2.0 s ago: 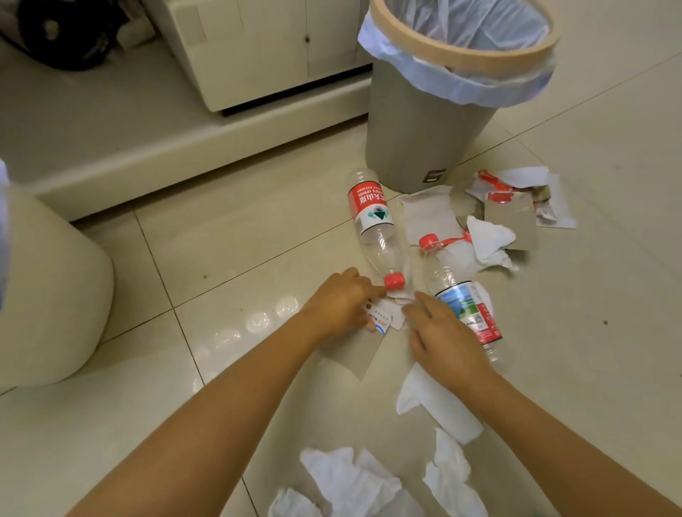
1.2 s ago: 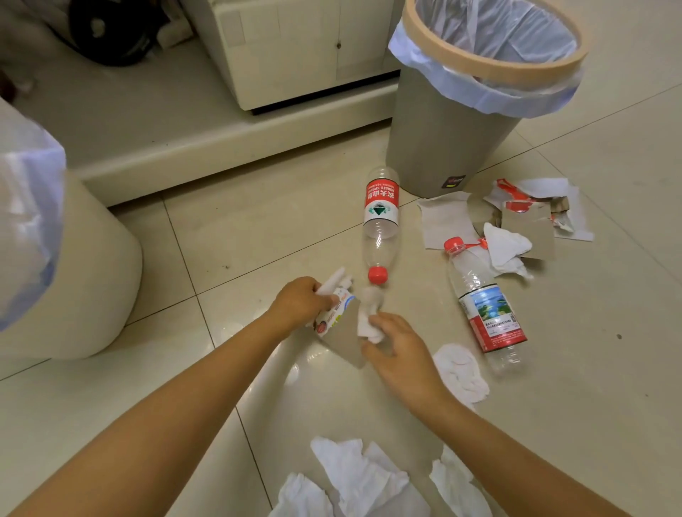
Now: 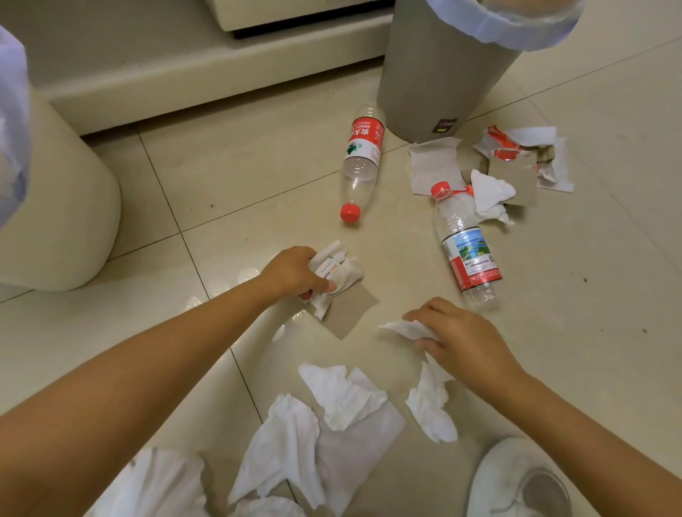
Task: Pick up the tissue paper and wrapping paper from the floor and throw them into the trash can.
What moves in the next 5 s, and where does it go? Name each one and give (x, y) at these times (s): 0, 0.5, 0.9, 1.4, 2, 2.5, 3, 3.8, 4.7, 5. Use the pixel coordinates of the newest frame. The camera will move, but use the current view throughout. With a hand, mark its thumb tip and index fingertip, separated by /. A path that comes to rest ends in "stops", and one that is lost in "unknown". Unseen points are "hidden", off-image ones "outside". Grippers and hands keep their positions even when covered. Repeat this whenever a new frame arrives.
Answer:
printed cardboard wrapper with paper scraps: (339, 288) (334, 290) (324, 284) outside outside hidden hidden hidden hidden hidden
folded white tissue: (410, 330) (419, 399) (389, 350) hidden hidden hidden hidden hidden hidden hidden
narrow crumpled white tissue: (430, 403) (434, 426) (395, 344) (144, 115) outside hidden hidden hidden hidden hidden
crumpled tissue with brown scrap: hidden hidden hidden hidden hidden outside outside (67, 457) (52, 472) (55, 481)
large crumpled white tissue: hidden hidden hidden hidden hidden hidden outside outside (94, 489) (106, 489)
left hand: (337, 287)/(318, 276) (332, 290)/(311, 280) (325, 289)/(310, 273) outside outside outside (46, 497)/(15, 426) (34, 478)/(53, 442) outside/(35, 463) outside/(54, 475)
right hand: (420, 339)/(403, 317) (441, 478)/(407, 386) (423, 379)/(386, 333) (120, 151)/(56, 58) outside outside (107, 449)/(50, 417) outside/(61, 509) (185, 438)/(161, 424) (186, 433)/(166, 432)

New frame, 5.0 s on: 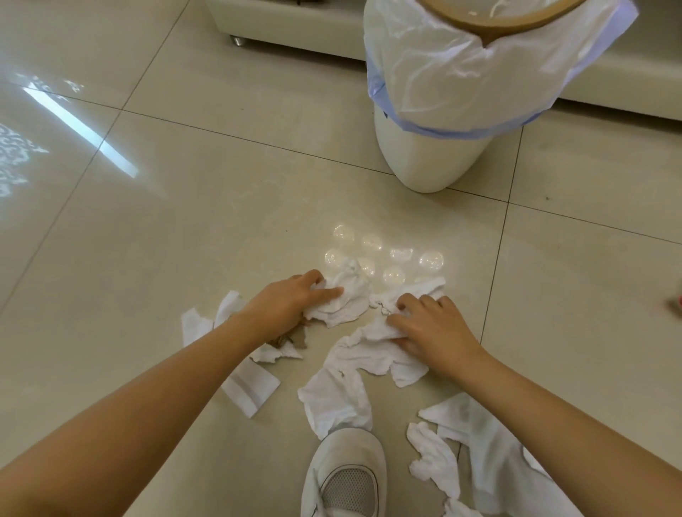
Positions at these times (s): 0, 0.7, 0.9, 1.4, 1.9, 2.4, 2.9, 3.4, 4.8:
crumpled tissue with brown scrap: (336, 298) (368, 218) (403, 87) outside outside hidden hidden hidden hidden
large crumpled white tissue: (386, 336) (419, 243) (490, 99) outside outside hidden hidden hidden hidden
white paper with brown cardboard patch: (229, 357) (229, 357) (229, 357) (229, 357) (229, 357) (229, 357) (210, 378) (235, 362) outside
wrinkled white tissue: (336, 400) (336, 400) (336, 400) (336, 400) (336, 400) (336, 400) (336, 400) (323, 394) outside
left hand: (313, 309)/(343, 295) (357, 230)/(366, 216) (384, 97)/(396, 79) outside outside (268, 198)/(270, 170) (236, 361)/(228, 310) (250, 362)/(258, 324) outside
right hand: (413, 343)/(405, 330) (443, 260)/(439, 245) (512, 135)/(511, 118) outside outside (335, 205)/(334, 186) (287, 369)/(284, 352) (303, 410)/(290, 362) outside

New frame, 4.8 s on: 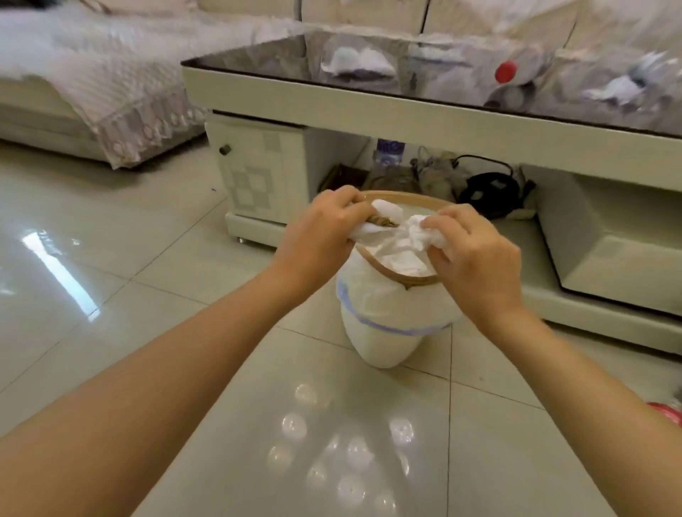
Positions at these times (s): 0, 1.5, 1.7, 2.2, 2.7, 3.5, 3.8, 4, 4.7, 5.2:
bunch of twisted white tissues: outside outside outside outside outside outside outside outside (439, 422) (411, 224)
flat and crumpled white tissues: hidden outside outside outside outside outside outside outside (520, 497) (440, 242)
left hand: (362, 233)/(372, 215) outside outside outside outside outside outside outside (402, 428)/(440, 409) (405, 217)/(439, 176)
right hand: (429, 237)/(426, 225) outside outside outside outside outside outside outside (514, 477)/(489, 462) (434, 238)/(433, 211)

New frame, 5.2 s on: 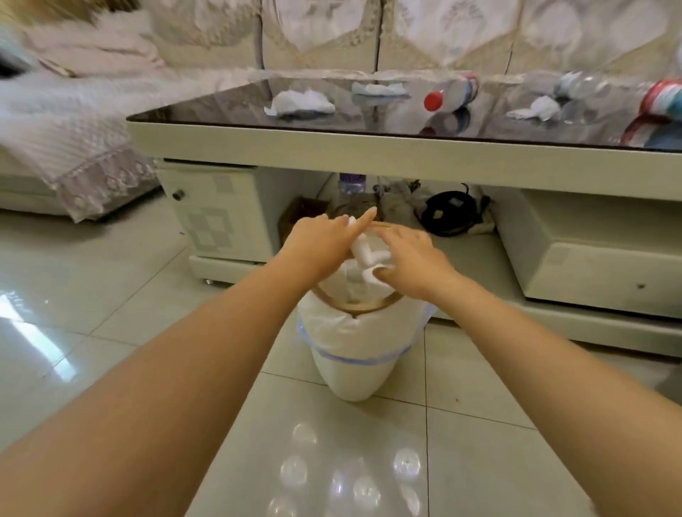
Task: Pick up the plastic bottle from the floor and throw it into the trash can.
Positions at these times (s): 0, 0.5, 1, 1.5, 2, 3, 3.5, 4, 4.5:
plastic bottle with red and white label: (631, 453) (631, 453) (631, 453) (631, 453) (642, 436) outside outside outside outside
left hand: (348, 244)/(375, 201) (409, 275)/(408, 253) (626, 467)/(630, 426) (670, 515)/(663, 471) (671, 498)/outside outside outside outside outside
right hand: (376, 262)/(375, 236) (432, 295)/(422, 259) (650, 490)/(634, 439) outside outside outside outside outside outside

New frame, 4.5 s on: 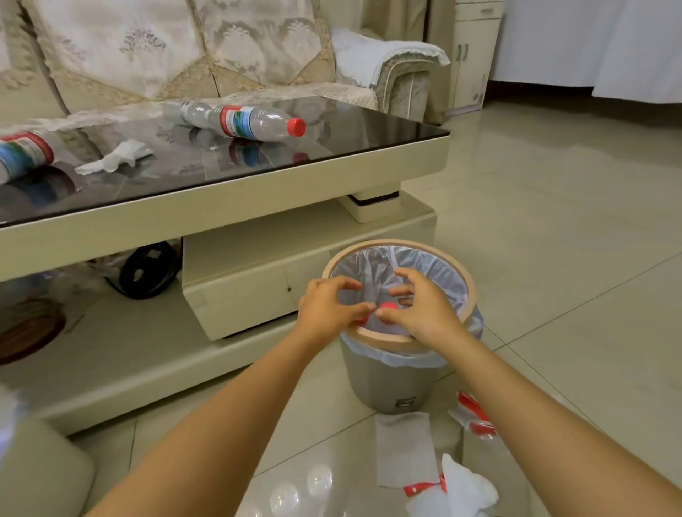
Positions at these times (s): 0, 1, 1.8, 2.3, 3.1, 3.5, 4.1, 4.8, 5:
white paper sheet with red strip: (406, 450) (406, 450) (414, 483) (398, 455) (429, 478) (433, 479) (380, 473) (197, 462) (97, 445)
torn cardboard package with red tape: (482, 432) (482, 432) (482, 432) (485, 473) (482, 467) (480, 469) (438, 478) (268, 449) (144, 426)
triangular white tissue: (467, 488) (467, 489) (454, 490) (514, 481) (502, 500) (498, 500) (466, 507) (287, 498) (131, 479)
left hand: (379, 305)/(365, 288) (428, 492)/(416, 434) (400, 484)/(403, 482) (381, 457)/(379, 450) (426, 485)/(411, 437) (417, 490)/(412, 456) (330, 475)/(358, 457) (137, 498)/(167, 455) (12, 501)/(47, 448)
right hand: (374, 313)/(390, 270) (464, 499)/(454, 460) outside/(434, 461) (499, 473)/(500, 454) (506, 508)/(515, 493) (495, 502)/(506, 488) (463, 514)/(471, 493) (307, 491)/(311, 454) (193, 461)/(199, 421)

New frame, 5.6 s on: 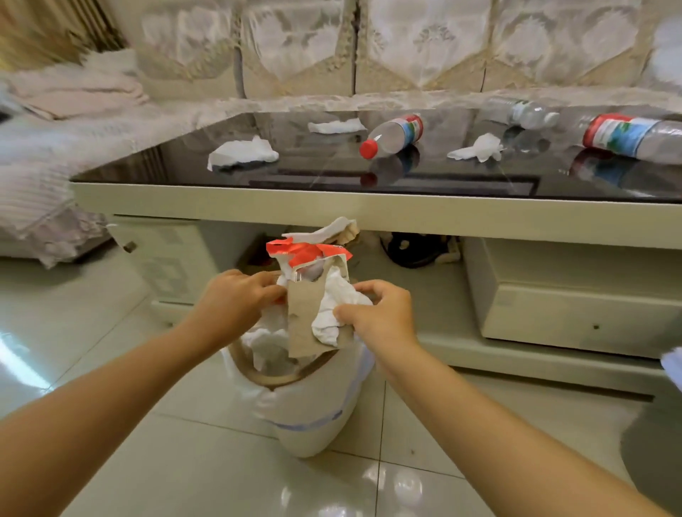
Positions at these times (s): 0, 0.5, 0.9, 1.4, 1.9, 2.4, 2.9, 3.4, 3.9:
torn cardboard package with red tape: (314, 290) (301, 314) (307, 320) (309, 343) (280, 326) stops
triangular white tissue: (337, 306) (292, 341) (290, 343) (290, 343) hidden hidden hidden hidden hidden
left hand: (250, 321)/(275, 304) (272, 308)/(274, 307) (313, 301)/(333, 275) (305, 344)/(305, 327) (403, 337)/(400, 321) outside outside outside outside
right hand: (336, 313)/(343, 294) (319, 327)/(323, 350) (324, 303)/(323, 277) (312, 317)/(313, 322) (436, 377)/(430, 360) outside outside outside outside

